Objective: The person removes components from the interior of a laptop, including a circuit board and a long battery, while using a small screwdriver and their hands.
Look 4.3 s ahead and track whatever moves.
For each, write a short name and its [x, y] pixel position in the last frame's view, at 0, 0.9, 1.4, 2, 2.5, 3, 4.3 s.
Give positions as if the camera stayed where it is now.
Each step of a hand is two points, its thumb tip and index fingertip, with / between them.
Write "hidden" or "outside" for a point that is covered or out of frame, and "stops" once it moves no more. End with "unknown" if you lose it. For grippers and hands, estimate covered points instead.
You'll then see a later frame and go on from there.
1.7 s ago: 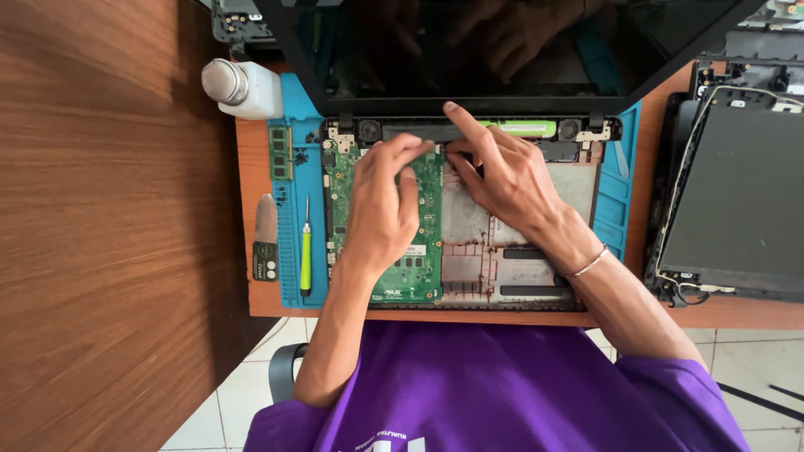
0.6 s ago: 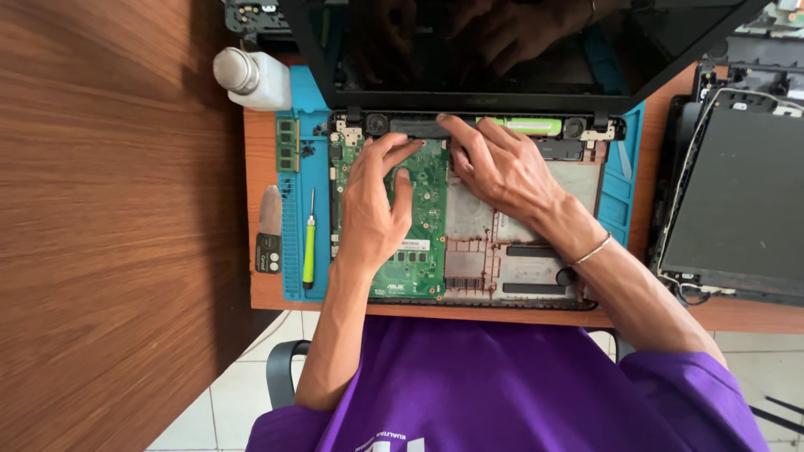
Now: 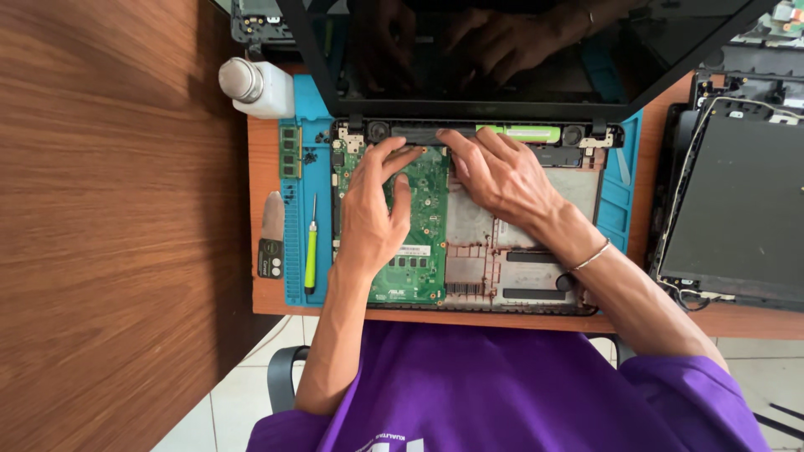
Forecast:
left hand: [401, 175]/[398, 141] [403, 177]/[399, 139] [403, 177]/[399, 138] [404, 175]/[401, 138] [418, 171]/[421, 141] [387, 167]/[371, 136] [453, 155]/[445, 142]
right hand: [460, 158]/[452, 133] [459, 161]/[453, 124] [468, 153]/[454, 109] [493, 156]/[505, 91] [545, 154]/[557, 115] [570, 154]/[591, 122] [532, 153]/[540, 126]

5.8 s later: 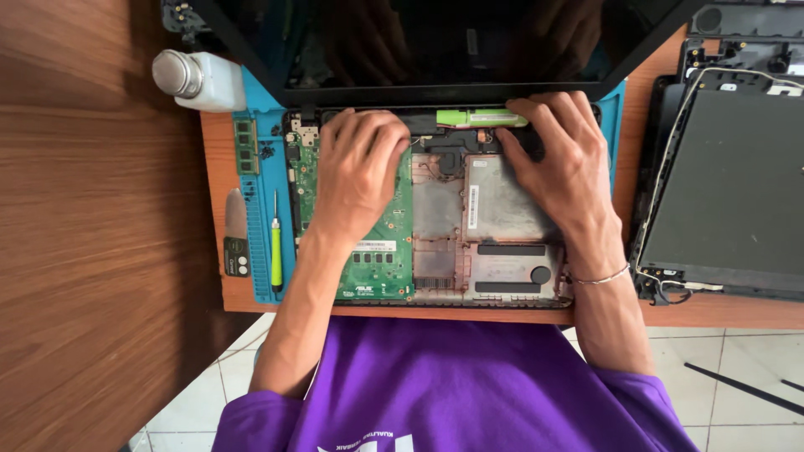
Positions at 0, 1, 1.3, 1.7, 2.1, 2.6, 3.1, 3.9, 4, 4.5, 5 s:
left hand: [406, 141]/[405, 132] [400, 125]/[409, 105] [413, 126]/[410, 95] [396, 126]/[411, 107] [414, 127]/[415, 96] [416, 126]/[416, 100] [409, 128]/[404, 103] [348, 168]/[333, 134] [350, 168]/[335, 131] [342, 159]/[316, 122] [358, 169]/[316, 132]
right hand: [506, 131]/[517, 110] [520, 136]/[523, 92] [521, 134]/[527, 91] [515, 129]/[525, 92] [520, 130]/[520, 99] [556, 152]/[572, 92] [523, 181]/[554, 104] [456, 163]/[455, 123] [453, 157]/[445, 123] [447, 147]/[444, 120] [452, 149]/[453, 110]

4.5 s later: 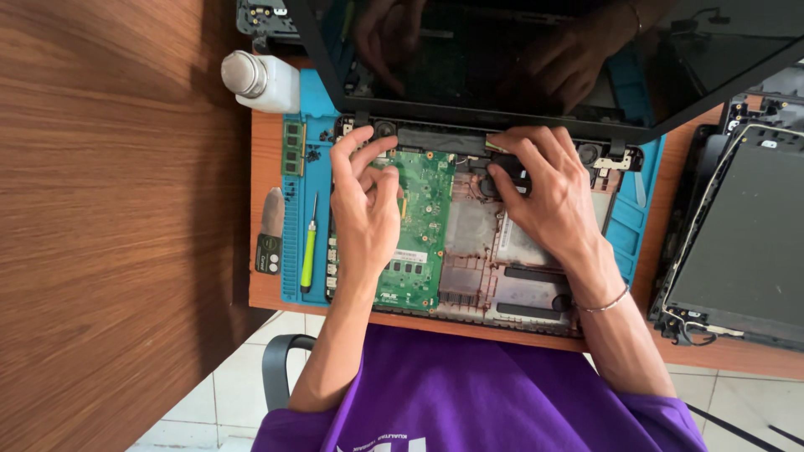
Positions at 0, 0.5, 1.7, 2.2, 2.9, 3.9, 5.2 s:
left hand: [391, 165]/[370, 127] [405, 177]/[370, 137] [425, 182]/[375, 129] [424, 166]/[377, 121] [413, 170]/[380, 126] [404, 169]/[382, 132] [403, 166]/[383, 132]
right hand: [494, 167]/[497, 141] [498, 169]/[507, 133] [497, 175]/[509, 133] [545, 173]/[571, 139] [586, 183]/[602, 138] [550, 212]/[574, 140] [615, 199]/[632, 139]

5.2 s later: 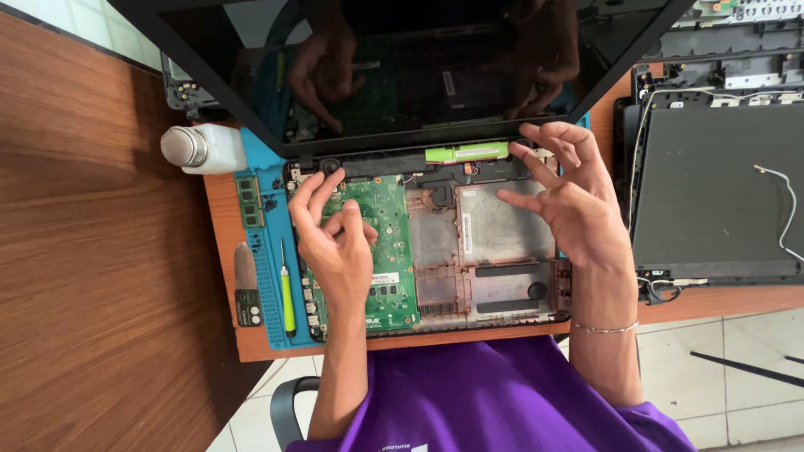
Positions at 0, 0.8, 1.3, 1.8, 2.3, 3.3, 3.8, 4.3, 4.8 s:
left hand: [350, 203]/[324, 175] [417, 195]/[409, 171] [465, 173]/[475, 145] [464, 169]/[481, 134] [467, 163]/[484, 130] [467, 167]/[481, 138] [471, 162]/[490, 134] [471, 164]/[491, 136] [404, 170]/[411, 156]
right hand: [550, 189]/[552, 131] [560, 195]/[557, 128] [560, 201]/[555, 129] [569, 205]/[562, 138] [553, 212]/[545, 146] [573, 203]/[555, 132] [584, 210]/[559, 129] [516, 170]/[516, 138] [493, 166]/[501, 147]

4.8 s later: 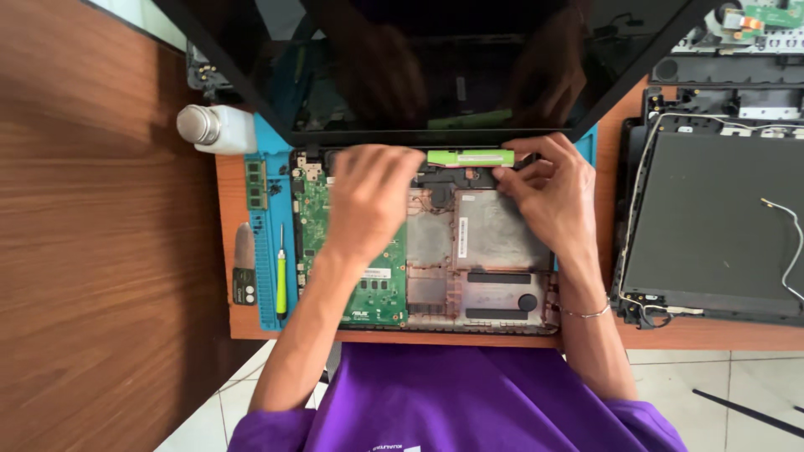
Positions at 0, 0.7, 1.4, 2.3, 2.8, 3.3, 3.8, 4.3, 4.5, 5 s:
left hand: [409, 166]/[417, 152] [336, 173]/[338, 157] [409, 198]/[399, 184] [413, 181]/[417, 146] [408, 191]/[416, 145] [421, 180]/[418, 149] [419, 179]/[412, 146] [347, 181]/[341, 151] [350, 178]/[351, 152] [391, 179]/[384, 150]
right hand: [496, 171]/[506, 153] [490, 171]/[504, 151] [493, 165]/[506, 150] [488, 173]/[501, 145] [484, 168]/[498, 145] stops

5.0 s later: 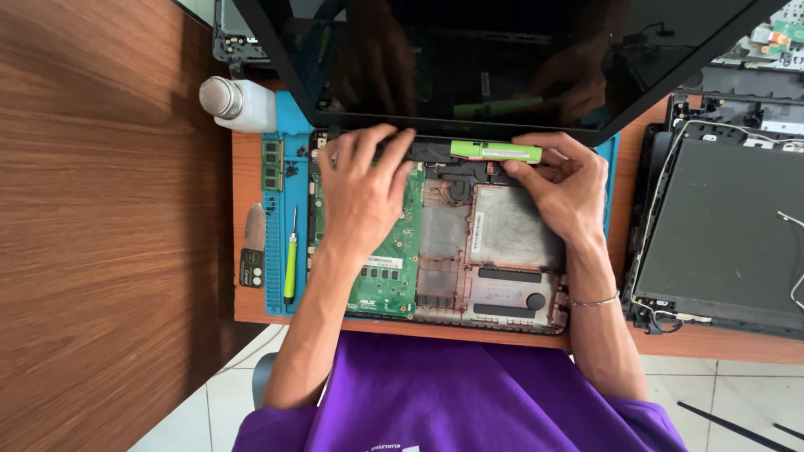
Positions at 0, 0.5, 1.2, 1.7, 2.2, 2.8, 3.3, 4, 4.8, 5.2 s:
left hand: [411, 164]/[407, 134] [409, 161]/[419, 129] [410, 162]/[420, 130] [409, 166]/[424, 131] [408, 168]/[426, 131] [353, 179]/[354, 156] [374, 160]/[365, 135] [376, 157]/[368, 131] [364, 161]/[373, 127] [368, 147]/[372, 116]
right hand: [507, 162]/[517, 136] [507, 164]/[516, 138] [503, 162]/[512, 135] [495, 168]/[511, 138] [458, 166]/[472, 134] [458, 161]/[465, 135] [460, 161]/[467, 135] [459, 162]/[469, 136] [455, 165]/[461, 134] [460, 162]/[461, 135]

